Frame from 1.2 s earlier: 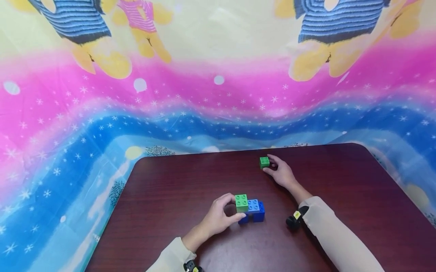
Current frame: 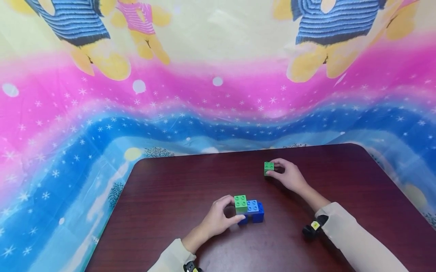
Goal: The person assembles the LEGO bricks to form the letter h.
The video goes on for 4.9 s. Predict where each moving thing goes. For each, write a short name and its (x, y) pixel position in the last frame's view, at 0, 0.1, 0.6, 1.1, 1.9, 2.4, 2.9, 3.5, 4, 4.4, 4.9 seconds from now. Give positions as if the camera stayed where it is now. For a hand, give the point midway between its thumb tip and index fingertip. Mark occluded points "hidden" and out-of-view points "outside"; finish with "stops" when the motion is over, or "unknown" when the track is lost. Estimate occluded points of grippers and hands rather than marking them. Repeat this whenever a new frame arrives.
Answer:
green square LEGO brick: (269, 168) (270, 168) (267, 171) (257, 178) (242, 191) (240, 194) stops
right hand: (271, 168) (271, 168) (269, 172) (258, 179) (243, 192) (241, 196) (241, 198) stops

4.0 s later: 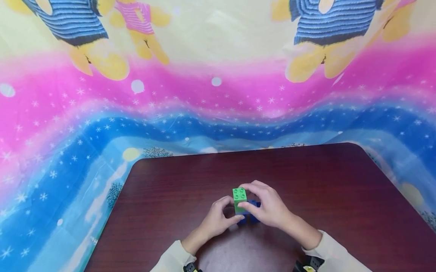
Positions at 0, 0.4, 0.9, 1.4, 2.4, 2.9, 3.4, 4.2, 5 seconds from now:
green square LEGO brick: (239, 196) (239, 196) (240, 196) (239, 196) (239, 195) (239, 195) (239, 196) (237, 183) (236, 167)
blue and green LEGO assembly: (247, 215) (246, 214) (246, 215) (246, 215) (248, 212) (248, 212) (248, 212) (246, 206) (246, 195)
left hand: (245, 212) (245, 212) (245, 212) (244, 213) (230, 214) (236, 213) (239, 210) (238, 201) (237, 192)
right hand: (240, 199) (240, 199) (240, 201) (241, 201) (262, 204) (264, 210) (260, 211) (259, 204) (258, 196)

